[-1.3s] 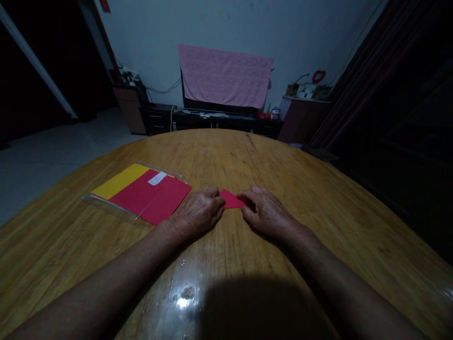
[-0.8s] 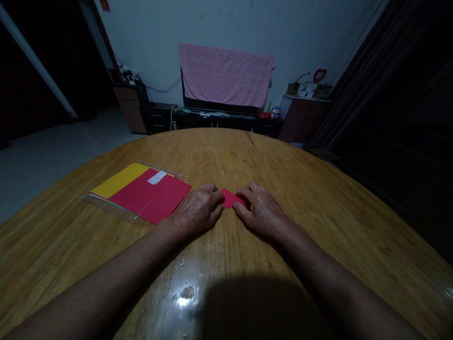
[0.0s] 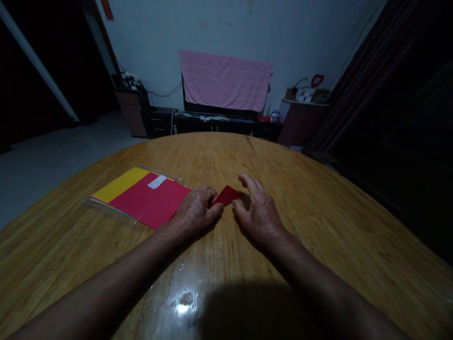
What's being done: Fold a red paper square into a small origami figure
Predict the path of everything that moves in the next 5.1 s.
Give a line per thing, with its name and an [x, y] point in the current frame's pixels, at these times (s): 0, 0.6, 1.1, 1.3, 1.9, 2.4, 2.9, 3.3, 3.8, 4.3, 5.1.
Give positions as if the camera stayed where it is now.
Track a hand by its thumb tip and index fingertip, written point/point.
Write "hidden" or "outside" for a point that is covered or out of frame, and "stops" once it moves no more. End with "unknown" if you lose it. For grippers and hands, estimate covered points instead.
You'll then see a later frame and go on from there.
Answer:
folded red paper triangle: [227, 195] [226, 181] [232, 187] [235, 195] [245, 205] [243, 184] [243, 186] [244, 187] [244, 192] stops
left hand: [220, 203]/[217, 207] [225, 191]/[222, 197] [226, 199]/[224, 203] [223, 194]/[221, 203] [222, 190]/[223, 184] [219, 186]/[216, 189] [215, 186]/[219, 195] [217, 189]/[220, 193] [219, 188]/[218, 188] [220, 189]/[218, 190] [218, 193]/[221, 191]
right hand: [238, 200]/[237, 175] [246, 185]/[257, 171] [235, 188]/[231, 188] [239, 188]/[237, 188] [235, 201]/[230, 199] [241, 191]/[240, 182] [240, 194]/[240, 191] [240, 193]/[240, 189] [232, 200]/[231, 198] [233, 200]/[232, 199] [234, 198]/[238, 202]

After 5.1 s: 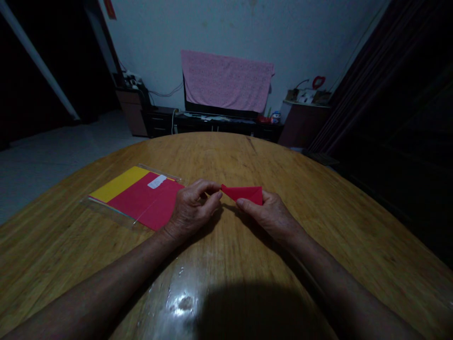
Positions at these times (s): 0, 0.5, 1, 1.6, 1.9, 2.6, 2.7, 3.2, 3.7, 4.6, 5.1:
folded red paper triangle: [248, 195] [247, 197] [247, 198] [246, 198] [243, 199] [240, 198] [243, 198] [245, 213] [238, 222] stops
left hand: [220, 194]/[223, 192] [219, 193]/[221, 190] [220, 188]/[218, 185] [222, 191]/[218, 190] [218, 191]/[217, 189] [220, 194]/[220, 190] [218, 193]/[218, 190] [219, 198]/[219, 196] [219, 197]/[223, 194] [221, 199]/[224, 195] [224, 197]/[225, 202]
right hand: [236, 199]/[240, 203] [237, 200]/[233, 197] [238, 200]/[233, 194] [236, 201]/[233, 197] [236, 202]/[232, 199] [241, 202]/[234, 199] [236, 204]/[234, 193] [236, 200]/[226, 209] [234, 208]/[231, 205] [232, 206]/[226, 206] [233, 205]/[227, 204]

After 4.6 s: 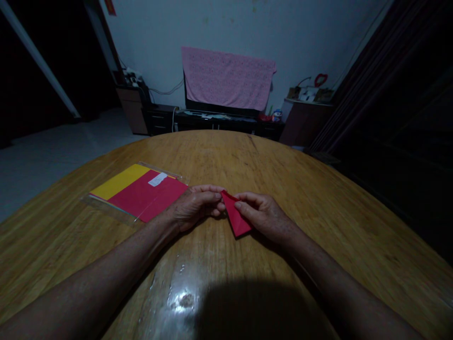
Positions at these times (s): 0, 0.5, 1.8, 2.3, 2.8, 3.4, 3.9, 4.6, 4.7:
folded red paper triangle: [238, 218] [238, 217] [233, 220] [236, 216] [236, 218] [235, 221] [238, 225] [243, 227] [243, 227]
left hand: [222, 197]/[225, 193] [225, 195]/[226, 200] [223, 196]/[220, 203] [221, 192]/[226, 200] [223, 194]/[225, 199] [225, 195]/[222, 199] [229, 198]/[226, 201] [230, 197]/[231, 206] [229, 194]/[231, 206]
right hand: [233, 204]/[227, 204] [234, 203]/[229, 202] [231, 206]/[225, 206] [234, 201]/[229, 201] [233, 203]/[228, 204] [233, 198]/[230, 211] [232, 201]/[236, 218] [234, 202]/[234, 211] [233, 202]/[234, 212]

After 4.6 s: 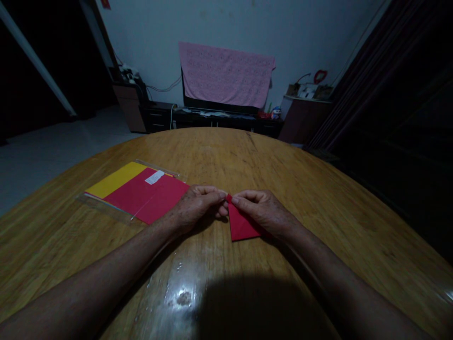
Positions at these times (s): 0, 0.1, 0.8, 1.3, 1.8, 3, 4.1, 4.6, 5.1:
folded red paper triangle: [241, 224] [241, 224] [239, 225] [247, 228] [253, 231] [240, 223] [245, 231] [245, 236] [241, 211]
left hand: [228, 195]/[229, 203] [226, 191]/[229, 204] [229, 196]/[228, 205] [231, 199]/[232, 201] [235, 203]/[233, 197] [232, 190]/[225, 190] [232, 195]/[229, 200] [231, 197]/[229, 204] [225, 186]/[222, 192]
right hand: [231, 199]/[231, 209] [231, 199]/[232, 209] [228, 199]/[228, 209] [233, 199]/[234, 209] [237, 202]/[235, 214] [234, 201]/[230, 200] [230, 198]/[232, 205] [229, 202]/[234, 209] [237, 186]/[234, 190]

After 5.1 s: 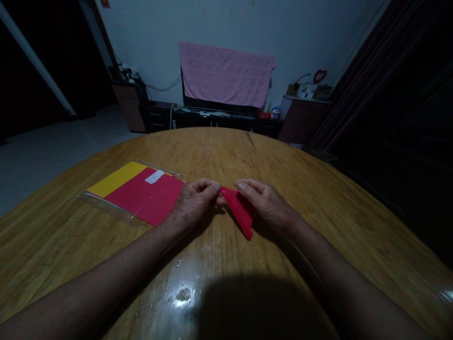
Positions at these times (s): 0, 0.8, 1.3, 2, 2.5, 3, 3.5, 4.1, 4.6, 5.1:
folded red paper triangle: [240, 210] [238, 185] [240, 183] [237, 172] [239, 173] [239, 173] [240, 173] [235, 174] [230, 182] [220, 214]
left hand: [224, 185]/[221, 191] [212, 175]/[215, 182] [220, 185]/[218, 189] [219, 187]/[217, 192] [218, 186]/[220, 195] [215, 185]/[220, 192] [220, 189]/[219, 192] [218, 188]/[215, 193] [221, 186]/[222, 185] [224, 183]/[226, 192]
right hand: [236, 186]/[233, 189] [237, 197]/[235, 182] [242, 192]/[243, 174] [250, 179]/[246, 172] [253, 173]/[251, 176] [254, 174]/[250, 177] [254, 174]/[251, 176] [255, 173]/[253, 171] [248, 178]/[246, 176] [232, 193]/[231, 183]

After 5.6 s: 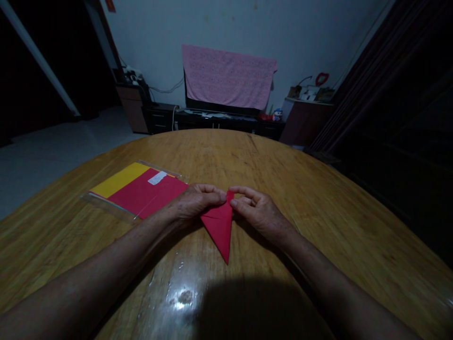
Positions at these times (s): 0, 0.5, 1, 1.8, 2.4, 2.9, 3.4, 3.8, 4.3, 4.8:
folded red paper triangle: [220, 224] [219, 221] [212, 224] [212, 229] [214, 229] [213, 232] [219, 216] [221, 222] stops
left hand: [228, 198]/[227, 198] [226, 195]/[225, 197] [224, 200]/[224, 201] [226, 201]/[218, 207] [227, 199]/[225, 206] [225, 205]/[220, 210] [225, 187]/[216, 196] [225, 193]/[219, 197] stops
right hand: [230, 200]/[228, 193] [228, 201]/[229, 217] [223, 206]/[227, 222] [222, 210]/[225, 223] [225, 203]/[226, 212] [233, 206]/[231, 201] [225, 206]/[225, 213] [224, 210]/[226, 218] stops

